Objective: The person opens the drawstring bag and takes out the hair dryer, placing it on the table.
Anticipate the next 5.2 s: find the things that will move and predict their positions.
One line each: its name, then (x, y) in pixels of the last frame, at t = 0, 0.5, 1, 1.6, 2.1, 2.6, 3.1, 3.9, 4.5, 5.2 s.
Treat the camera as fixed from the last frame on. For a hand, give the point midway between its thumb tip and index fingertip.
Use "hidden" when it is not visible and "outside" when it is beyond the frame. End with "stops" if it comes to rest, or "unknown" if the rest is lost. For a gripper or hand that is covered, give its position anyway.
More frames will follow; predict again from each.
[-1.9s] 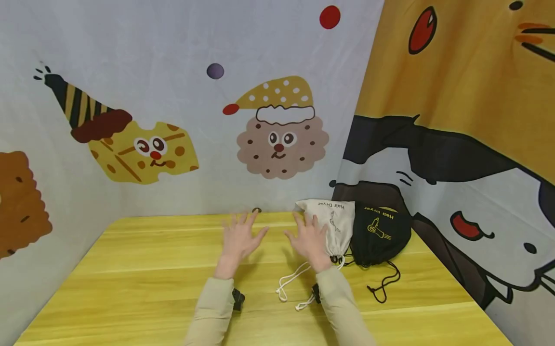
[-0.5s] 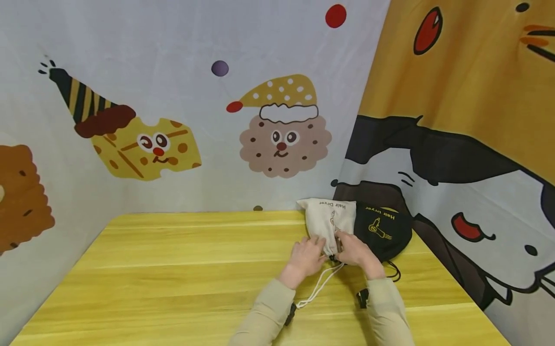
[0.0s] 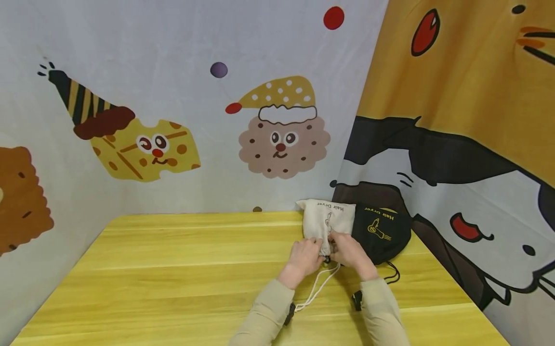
beige drawstring bag: (328, 223) (321, 224) (302, 225) (280, 225) (267, 226) stops
left hand: (323, 253) (315, 254) (297, 258) (276, 262) (263, 264) (257, 264) (255, 264) stops
right hand: (333, 251) (325, 253) (310, 254) (289, 256) (276, 256) (273, 256) (275, 259) (277, 259) (277, 256) (279, 253)

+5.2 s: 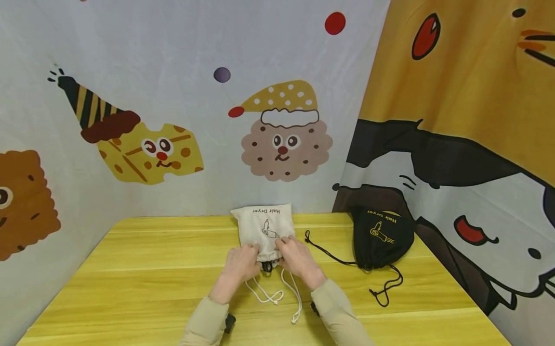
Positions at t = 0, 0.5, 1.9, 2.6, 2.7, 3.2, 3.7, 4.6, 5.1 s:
left hand: (257, 262) (256, 262) (254, 263) (250, 263) (251, 263) (249, 262) (248, 263) (245, 263) (244, 263)
right hand: (281, 256) (284, 256) (285, 255) (288, 254) (288, 253) (288, 254) (288, 255) (294, 252) (296, 253)

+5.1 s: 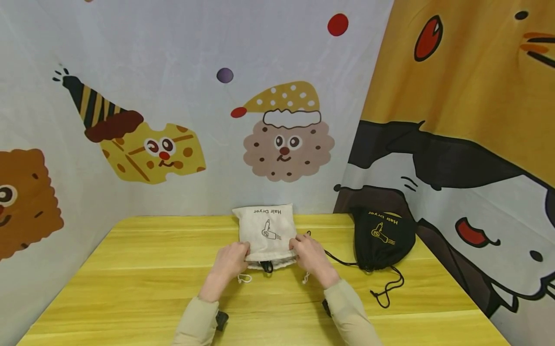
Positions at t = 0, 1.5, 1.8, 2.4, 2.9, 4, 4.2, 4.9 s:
hair dryer with black cord: (267, 266) (267, 266) (267, 266) (267, 266) (267, 266) (265, 261) (264, 260) (256, 258)
left hand: (245, 263) (239, 260) (239, 260) (244, 259) (248, 258) (263, 265) (261, 263) (252, 261)
right hand: (297, 253) (302, 258) (299, 261) (275, 262) (279, 246) (277, 240) (275, 242) (266, 248)

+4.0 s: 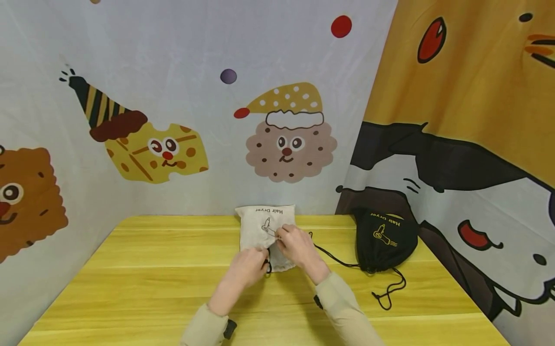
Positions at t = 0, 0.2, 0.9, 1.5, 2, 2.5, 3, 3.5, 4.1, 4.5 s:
beige drawstring bag: (265, 232) (265, 231) (264, 232) (263, 233) (263, 233) (263, 234) (264, 236) (267, 242) (269, 250) (269, 251)
hair dryer with black cord: (267, 260) (266, 260) (257, 258) (256, 254) (256, 255) (259, 254) (256, 254) (250, 257) (242, 259) (241, 260)
left hand: (265, 265) (263, 263) (254, 261) (254, 256) (255, 262) (256, 259) (255, 259) (249, 258) (243, 262) (243, 260)
right hand: (278, 241) (277, 242) (268, 248) (266, 249) (266, 252) (266, 253) (272, 251) (293, 242) (303, 234) (303, 239)

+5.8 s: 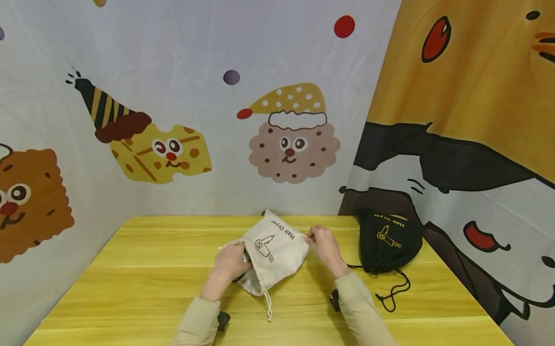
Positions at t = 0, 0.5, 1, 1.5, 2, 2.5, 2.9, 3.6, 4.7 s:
right hand: (308, 240) (308, 240) (310, 239) (312, 239) (314, 239) (315, 240) (316, 240) (313, 242) (284, 222)

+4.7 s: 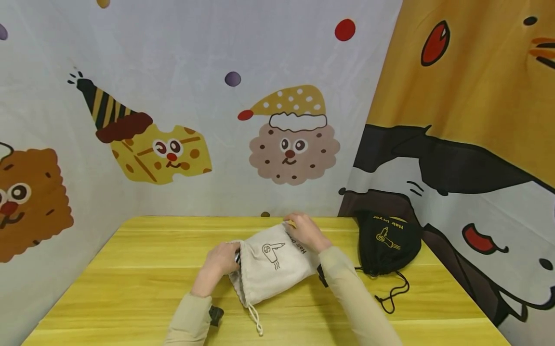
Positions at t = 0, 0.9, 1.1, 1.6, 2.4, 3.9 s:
right hand: (284, 223) (287, 229) (290, 229) (293, 228) (300, 227) (294, 245)

